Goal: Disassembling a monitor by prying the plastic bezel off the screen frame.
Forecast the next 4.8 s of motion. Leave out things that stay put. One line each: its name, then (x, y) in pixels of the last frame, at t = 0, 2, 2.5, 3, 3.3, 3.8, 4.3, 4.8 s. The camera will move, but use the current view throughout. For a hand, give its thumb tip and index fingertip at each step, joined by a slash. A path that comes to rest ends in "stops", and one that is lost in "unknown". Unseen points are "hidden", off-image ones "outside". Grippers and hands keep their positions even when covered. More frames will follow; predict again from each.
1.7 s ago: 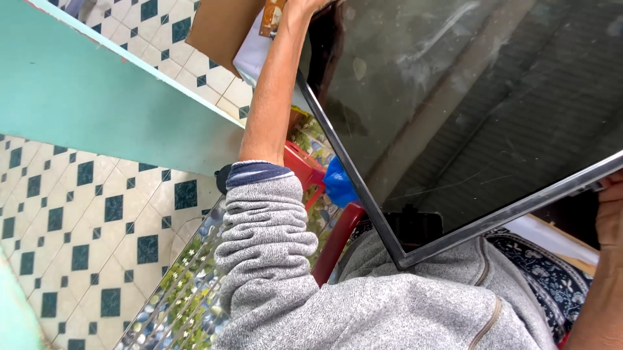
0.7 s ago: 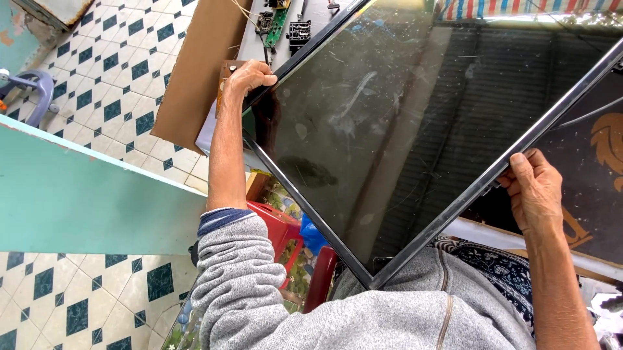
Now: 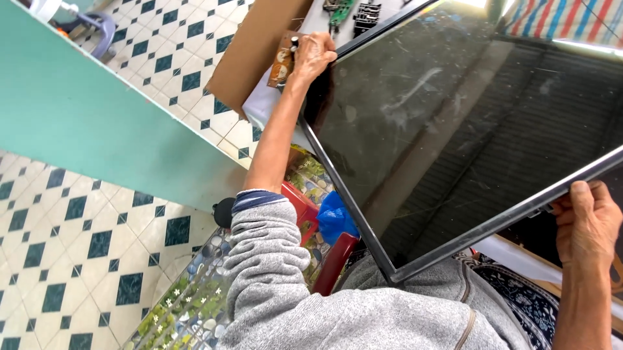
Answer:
black flat-screen monitor: (467, 112) (424, 125) (427, 138) (408, 157) (401, 163) (403, 166) (403, 169) (395, 166)
left hand: (332, 57)/(334, 52) (281, 100)/(284, 111) (290, 109)/(290, 112) (323, 203)/(322, 206) (361, 249)/(361, 248) (371, 261)/(377, 258) stops

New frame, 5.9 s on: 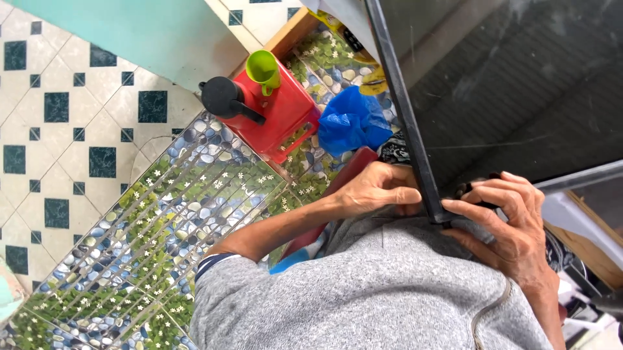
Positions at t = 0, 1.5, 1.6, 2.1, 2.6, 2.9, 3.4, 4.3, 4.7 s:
black flat-screen monitor: (521, 80) (580, 92) (583, 92) (585, 91) (579, 92) (580, 92) (579, 94) (577, 91) (587, 91)
left hand: (421, 198)/(419, 204) (450, 205)/(458, 198) (451, 206)/(459, 199) stops
right hand: (444, 229)/(448, 204) (473, 236)/(485, 214) (470, 234)/(484, 213) (465, 234)/(480, 206) (465, 230)/(475, 202) (462, 229)/(473, 203) (463, 231)/(473, 203) (458, 232)/(476, 205) (491, 237)/(506, 232)

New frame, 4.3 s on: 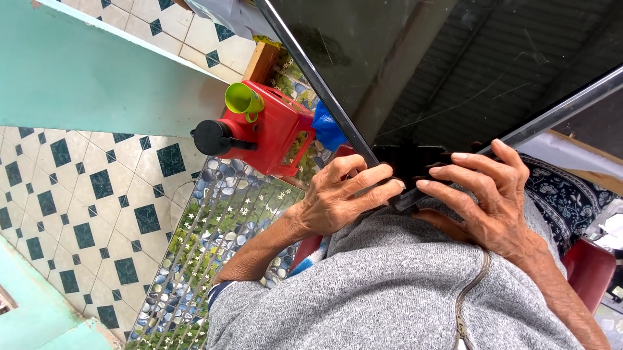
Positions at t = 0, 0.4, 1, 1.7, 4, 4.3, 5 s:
black flat-screen monitor: (443, 53) (438, 55) (451, 28) outside outside outside outside
left hand: (385, 194)/(400, 185) (384, 195)/(399, 187) (392, 199)/(403, 185) (394, 193)/(405, 184) (392, 197)/(402, 185) (400, 202)/(409, 188) (396, 200)/(412, 192)
right hand: (416, 213)/(423, 183) (449, 211)/(462, 202) (411, 213)/(414, 218) (430, 228)/(422, 233) outside outside outside

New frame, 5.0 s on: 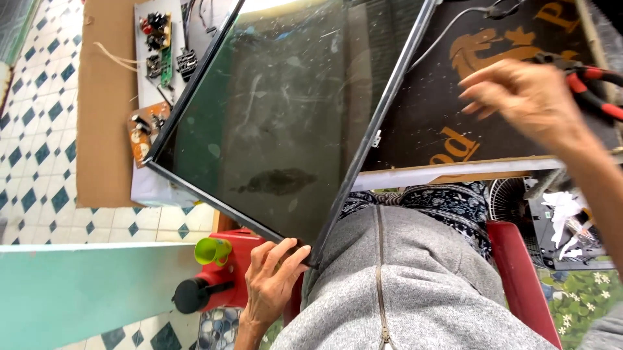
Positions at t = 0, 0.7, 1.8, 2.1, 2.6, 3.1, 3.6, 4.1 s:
black flat-screen monitor: (290, 92) (285, 130) (283, 167) (276, 166) (275, 174) (280, 173) (274, 175) (271, 174)
left hand: (305, 261)/(306, 250) (305, 262)/(302, 252) (281, 259)/(292, 253) (293, 262)/(298, 257) (296, 266)/(302, 262) (317, 273)/(321, 267) (309, 272)/(317, 268) (312, 270)/(316, 267)
right hand: (475, 89)/(464, 84) (376, 124)/(386, 125) (373, 202)/(381, 208) (327, 246)/(316, 241) (321, 241)/(312, 243) (318, 242)/(310, 240) (320, 240)/(312, 237) (324, 240)/(316, 237)

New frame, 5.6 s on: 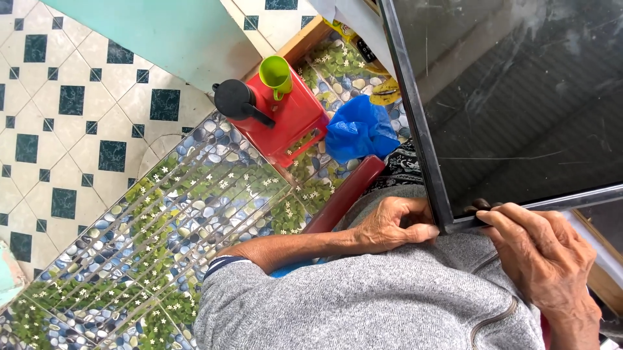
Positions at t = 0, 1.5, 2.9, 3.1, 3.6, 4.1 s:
black flat-screen monitor: (526, 87) (541, 112) (533, 117) (536, 119) (538, 121) (543, 120)
left hand: (435, 231)/(434, 234) (444, 226)/(442, 224) (445, 227)/(445, 224) stops
right hand: (489, 223)/(486, 210) (463, 227)/(474, 213) (465, 225)/(476, 213) (467, 222)/(478, 213) stops

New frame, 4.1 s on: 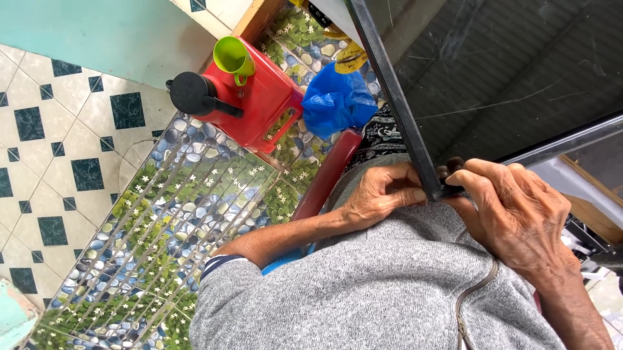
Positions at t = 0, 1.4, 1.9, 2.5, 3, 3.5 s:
black flat-screen monitor: (511, 60) (507, 66) (507, 40) (495, 32) (518, 41) (516, 37)
right hand: (444, 182)/(457, 175) (460, 193)/(457, 183) (455, 198)/(456, 183) (451, 198)/(449, 184) (464, 207)/(471, 197) (445, 184)/(441, 210)

